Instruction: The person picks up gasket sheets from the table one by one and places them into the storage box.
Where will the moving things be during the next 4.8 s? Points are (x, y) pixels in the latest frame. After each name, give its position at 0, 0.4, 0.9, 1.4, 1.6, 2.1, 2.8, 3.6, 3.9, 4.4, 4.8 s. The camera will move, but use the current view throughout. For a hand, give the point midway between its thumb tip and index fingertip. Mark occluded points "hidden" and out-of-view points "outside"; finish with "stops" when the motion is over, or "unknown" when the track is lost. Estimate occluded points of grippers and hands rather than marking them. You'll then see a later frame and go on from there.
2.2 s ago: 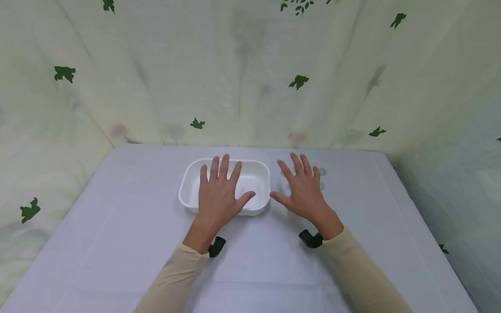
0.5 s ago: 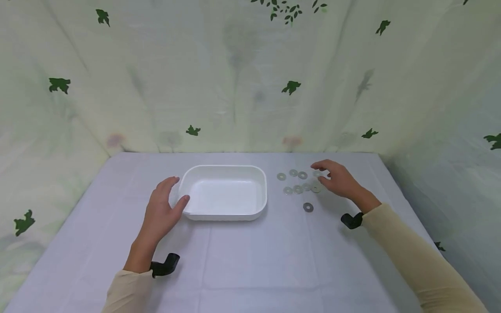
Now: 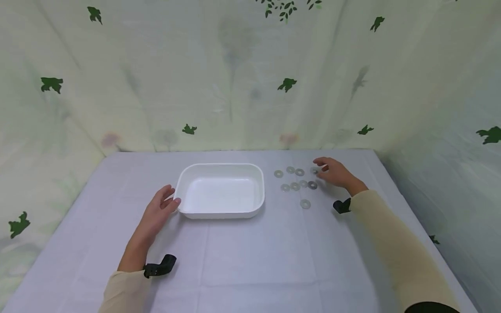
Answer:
metal washer gasket: (315, 170) (315, 170) (313, 171) (313, 172) (313, 171) (312, 172) (309, 166) (265, 160) (245, 167) (222, 177) (220, 179)
left hand: (168, 191) (171, 196) (176, 197) stops
right hand: (308, 168) (308, 168) (306, 171) (305, 173) (305, 173) (304, 173) (300, 167) (256, 163) (236, 170) (213, 180) (211, 182)

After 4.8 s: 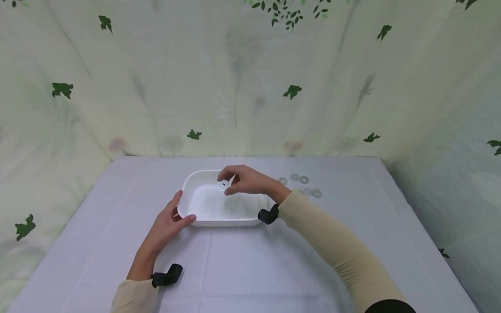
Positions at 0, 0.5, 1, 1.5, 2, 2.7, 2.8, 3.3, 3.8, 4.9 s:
metal washer gasket: (224, 184) (223, 186) (227, 201) stops
metal washer gasket: (304, 179) (304, 179) (304, 179) (304, 179) (304, 179) (304, 179) (304, 179) (305, 178) (306, 176) (278, 161)
right hand: (215, 187) (214, 188) (218, 183) (258, 175) (290, 171) (297, 175) (297, 176) (297, 178) (297, 178) (268, 162)

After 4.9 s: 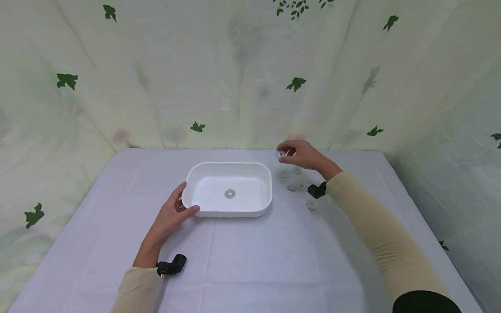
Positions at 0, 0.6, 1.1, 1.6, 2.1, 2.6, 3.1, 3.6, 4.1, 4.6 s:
metal washer gasket: (281, 154) (241, 173) (232, 180) (238, 177) (239, 187) stops
right hand: (271, 156) (232, 175) (224, 182) (230, 179) (232, 170) (254, 166) (299, 172) (315, 179) (311, 185) (311, 186)

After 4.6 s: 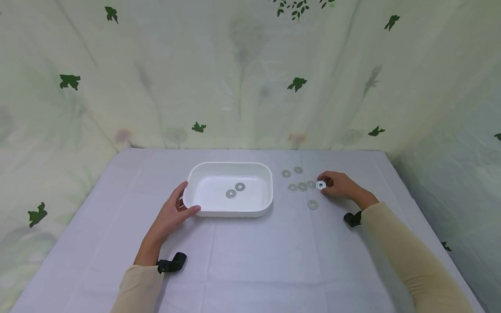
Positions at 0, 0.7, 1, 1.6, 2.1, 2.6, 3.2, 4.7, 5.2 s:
metal washer gasket: (321, 185) (321, 177) (311, 167) (279, 160) (245, 175) (241, 180) (241, 196) stops
right hand: (312, 186) (311, 176) (303, 168) (271, 162) (237, 176) (233, 181) (234, 178) (290, 164) (291, 170)

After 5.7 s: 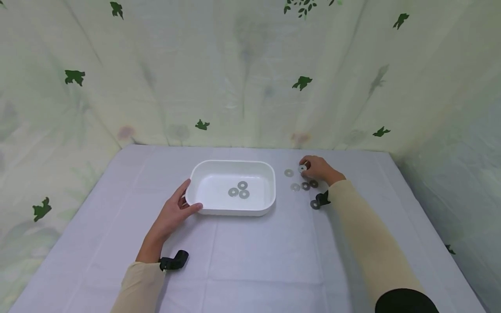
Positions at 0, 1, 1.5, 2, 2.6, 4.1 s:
metal washer gasket: (303, 168) (290, 156) (253, 168) (223, 172) (219, 173) (228, 182)
right hand: (293, 169) (280, 157) (245, 169) (215, 174) (211, 176) (272, 153)

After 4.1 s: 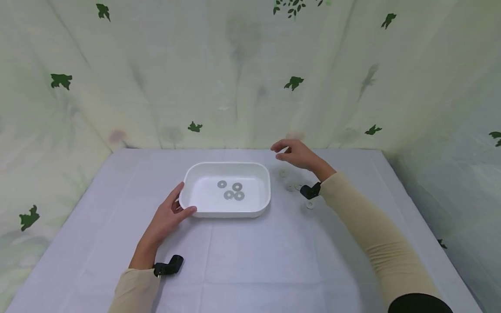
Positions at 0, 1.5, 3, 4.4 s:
metal washer gasket: (283, 173) (283, 171) (256, 158) (217, 183)
right hand: (266, 153) (275, 173) (248, 159) (209, 184)

